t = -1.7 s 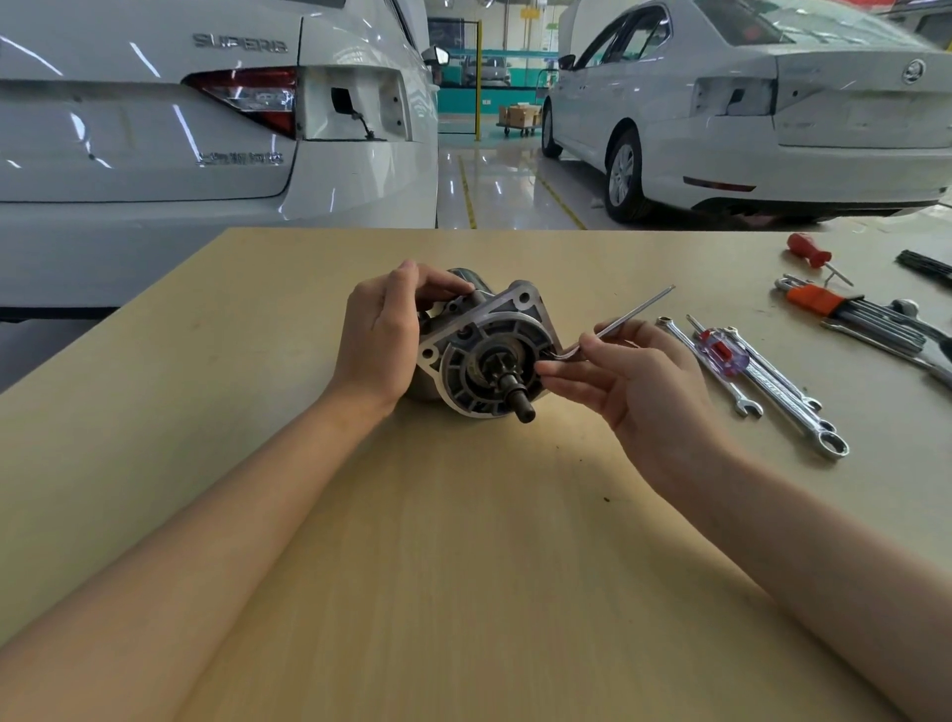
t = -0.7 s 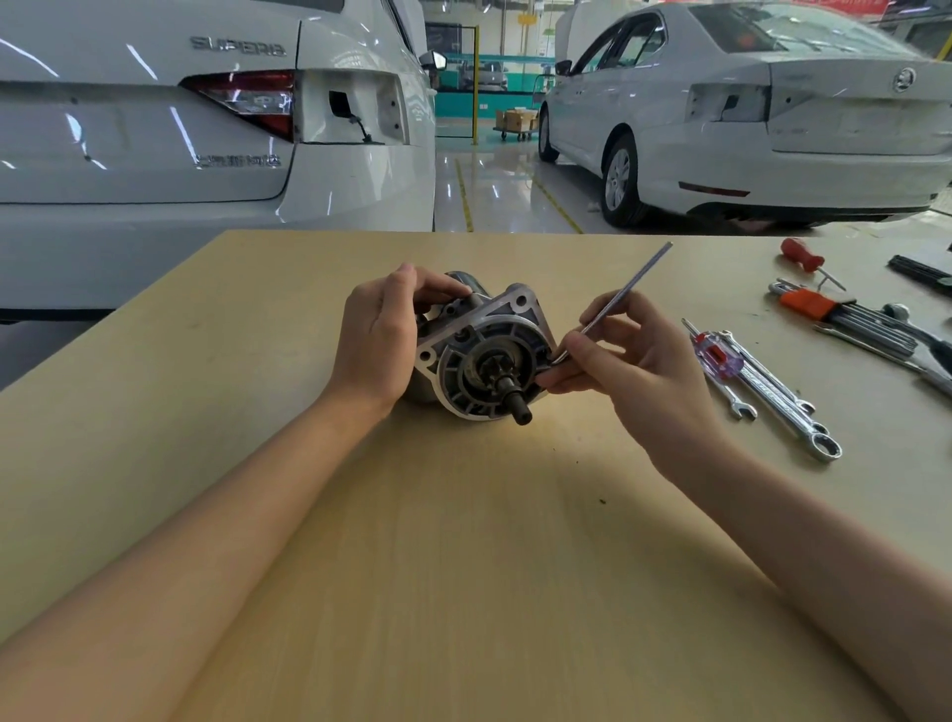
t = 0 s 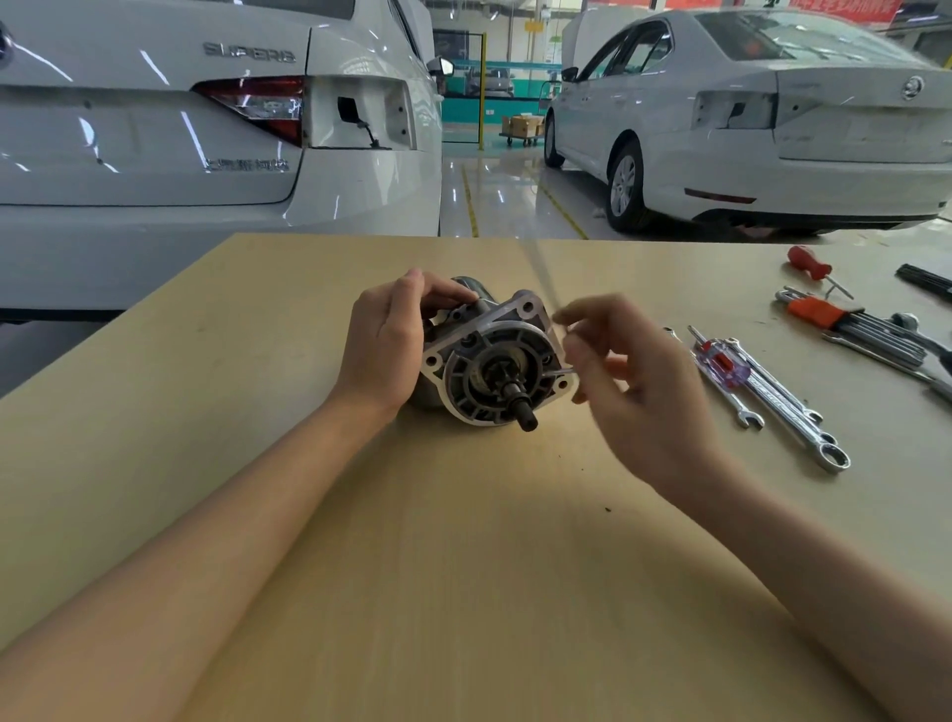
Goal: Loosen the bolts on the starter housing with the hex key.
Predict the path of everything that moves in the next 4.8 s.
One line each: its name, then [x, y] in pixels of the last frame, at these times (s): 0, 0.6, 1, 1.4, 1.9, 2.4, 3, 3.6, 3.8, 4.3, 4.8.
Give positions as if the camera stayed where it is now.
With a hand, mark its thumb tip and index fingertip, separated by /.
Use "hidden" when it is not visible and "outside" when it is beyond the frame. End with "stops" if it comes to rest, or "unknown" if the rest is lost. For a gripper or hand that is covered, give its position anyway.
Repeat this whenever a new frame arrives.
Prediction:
silver L-shaped hex key: [552, 301] [613, 323] [622, 333] [526, 316] [555, 292] [615, 327] [549, 301] [601, 297] [622, 319] [616, 322] [624, 330]
right hand: [568, 339]/[552, 326] [580, 348]/[583, 345] [581, 351]/[588, 350] [549, 355]/[523, 319] [569, 335]/[549, 315] [586, 349]/[583, 343] [557, 349]/[533, 316] [580, 339]/[580, 332] [595, 350]/[593, 346] [584, 346]/[584, 344] [586, 352]/[586, 350]

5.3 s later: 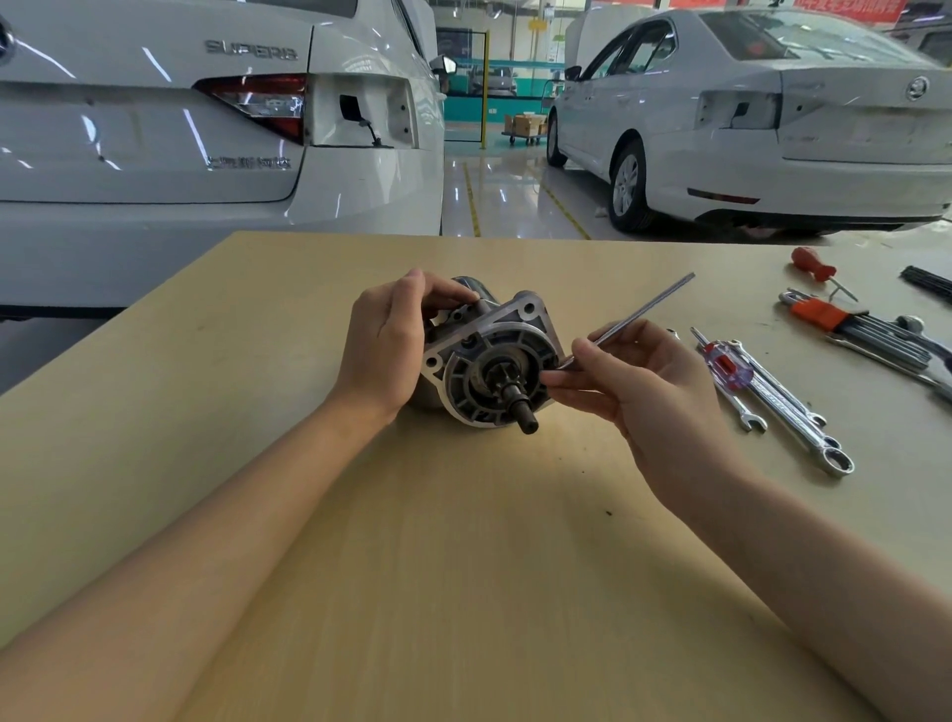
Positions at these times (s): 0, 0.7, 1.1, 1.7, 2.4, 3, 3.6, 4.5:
silver L-shaped hex key: [625, 323] [488, 360] [624, 330] [621, 330] [474, 381] [624, 339] [629, 336] [475, 381]
right hand: [576, 346]/[584, 348] [547, 374]/[513, 350] [590, 361]/[598, 340] [576, 351]/[592, 341] [560, 393]/[505, 357] [574, 367]/[591, 350] [577, 361]/[594, 343] [546, 386]/[502, 359]

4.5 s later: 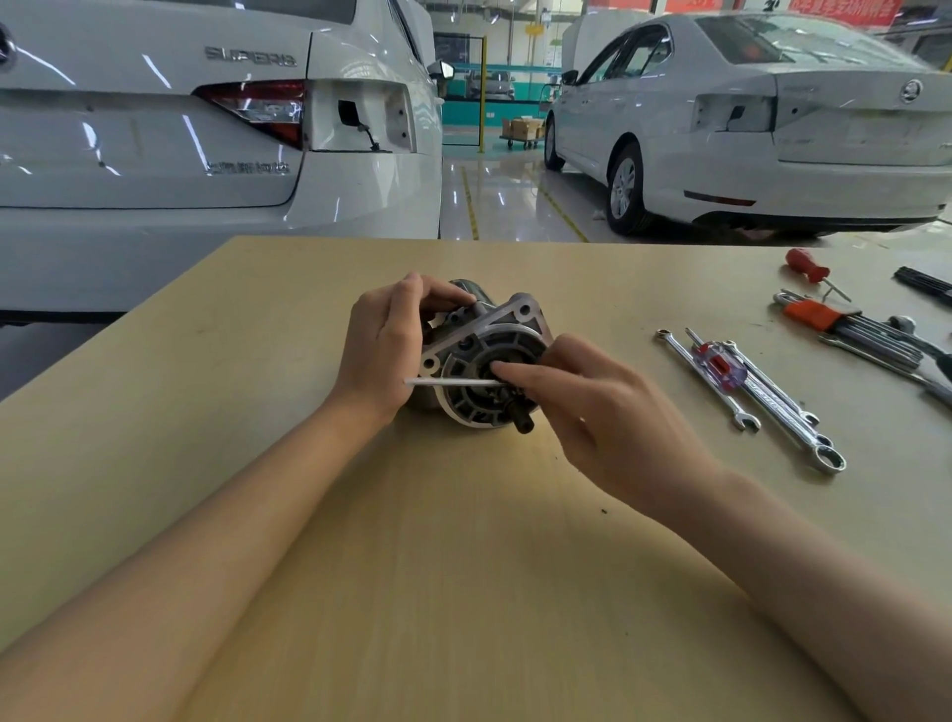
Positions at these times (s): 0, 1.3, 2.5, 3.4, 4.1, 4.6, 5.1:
silver L-shaped hex key: [472, 383] [612, 347] [589, 309] [617, 345] [471, 376] [615, 326] [616, 333]
right hand: [542, 387]/[499, 361] [570, 364]/[590, 341] [563, 352]/[564, 332] [563, 361]/[587, 349] [552, 387]/[507, 360] [572, 358]/[589, 349] [565, 358]/[583, 353]

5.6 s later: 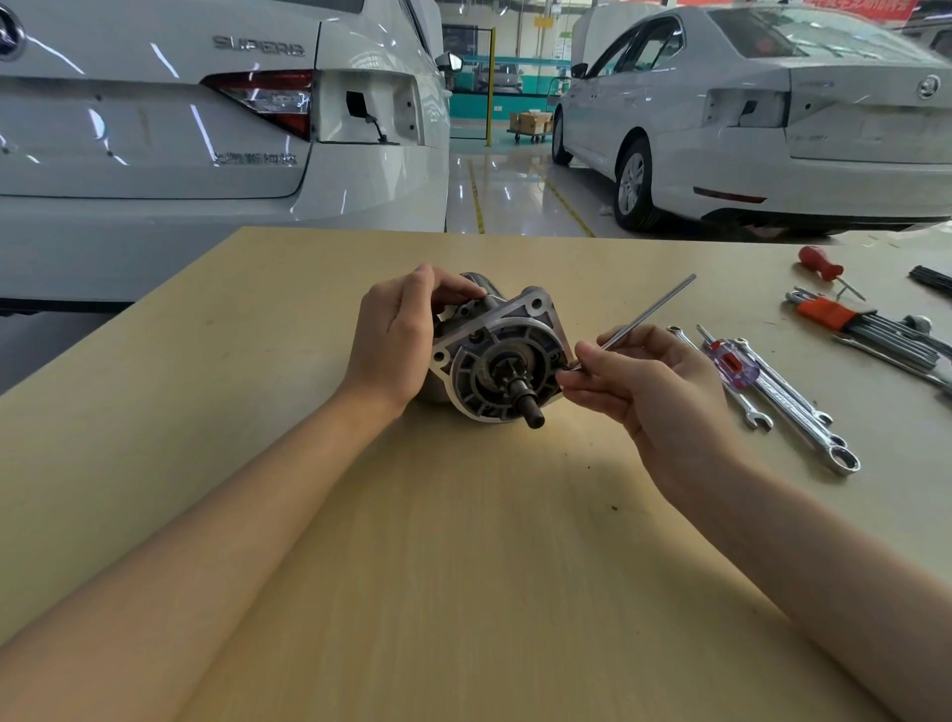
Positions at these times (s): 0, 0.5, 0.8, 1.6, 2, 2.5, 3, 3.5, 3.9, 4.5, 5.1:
silver L-shaped hex key: [631, 326] [628, 328] [583, 308] [625, 316] [624, 301] [488, 379] [623, 310] [644, 313] [616, 330] [606, 333] [583, 345]
right hand: [575, 351]/[596, 348] [575, 347]/[590, 345] [557, 362]/[564, 343] [581, 354]/[590, 352] [560, 355]/[583, 348] [552, 376]/[532, 362] [577, 350]/[586, 348] [609, 353]/[598, 336] [553, 372]/[562, 366] [547, 370]/[558, 367] [539, 388]/[562, 383]

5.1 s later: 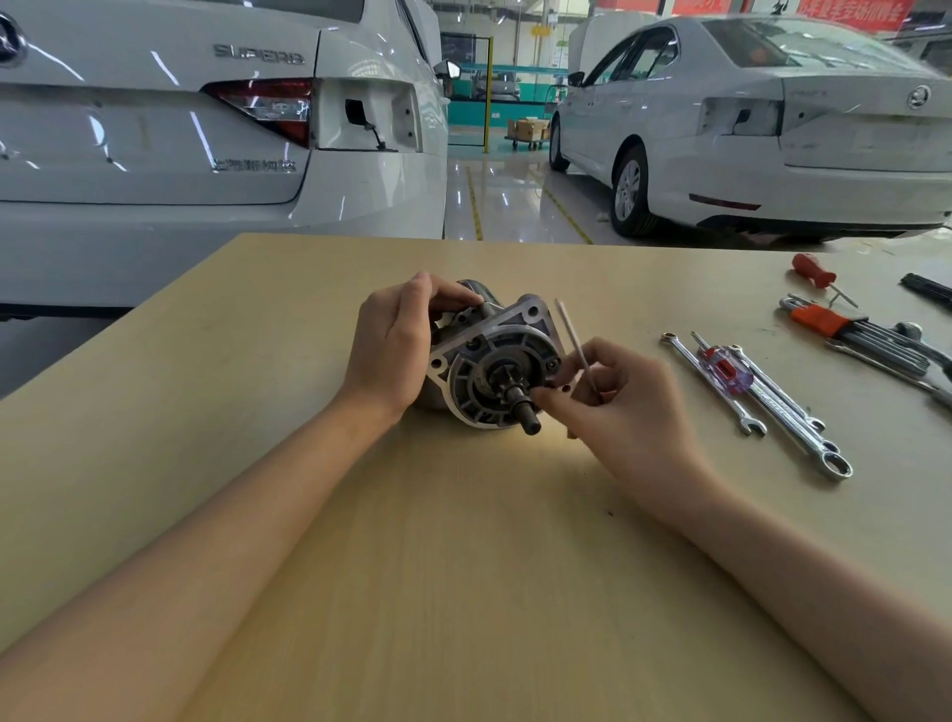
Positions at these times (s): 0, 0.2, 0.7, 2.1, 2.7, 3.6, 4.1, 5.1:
metal starter motor: [489, 359] [490, 359] [482, 362] [488, 359] [490, 358] [497, 332] [557, 320] [519, 360]
silver L-shaped hex key: [579, 351] [597, 344] [594, 347] [652, 311] [654, 379] [588, 326] [652, 215] [497, 259]
small silver bolt: [552, 374] [554, 365] [552, 365] [615, 345] hidden hidden [673, 408] [673, 408]
left hand: [418, 273]/[477, 304] [418, 275]/[476, 305] [579, 273]/[572, 338] [439, 197]/[487, 223] [430, 294]/[459, 303] [494, 320]/[492, 295] [524, 345]/[524, 295] [482, 321]/[486, 293]
right hand: [535, 394]/[558, 389] [543, 379]/[569, 371] [542, 379]/[562, 375] [622, 352]/[637, 352] [650, 394]/[650, 390] [523, 366]/[560, 372] [585, 254]/[606, 263] [465, 288]/[467, 269]

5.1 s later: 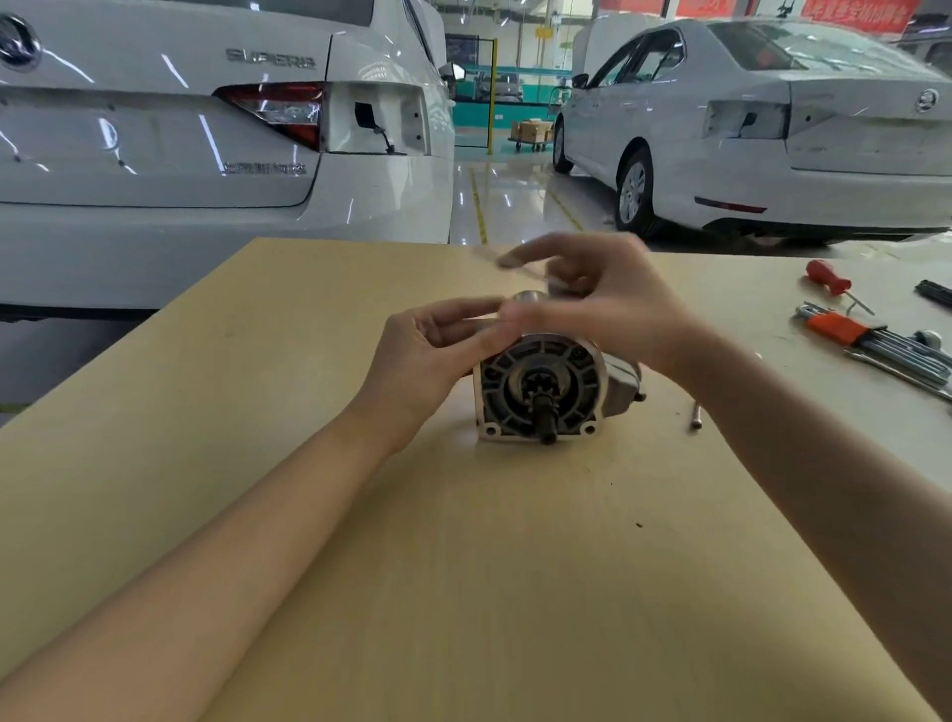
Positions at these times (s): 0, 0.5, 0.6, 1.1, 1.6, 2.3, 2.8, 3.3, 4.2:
silver L-shaped hex key: [531, 271] [671, 310] [663, 313] [659, 337] [665, 341] [682, 347] [669, 307] [510, 307] [659, 353]
left hand: [514, 333]/[515, 303] [543, 349]/[549, 327] [541, 345]/[549, 328] [544, 346]/[542, 327] [639, 395]/[603, 344] [623, 373]/[605, 337] [609, 375]/[600, 338] [428, 276]/[507, 300] [442, 293]/[488, 317]
right hand: [501, 301]/[498, 280] [664, 281]/[644, 295] [671, 286]/[657, 303] [675, 318]/[654, 327] [684, 317]/[668, 334] [689, 334]/[689, 350] [658, 305]/[655, 282] [534, 324]/[519, 293] [648, 337]/[649, 338]

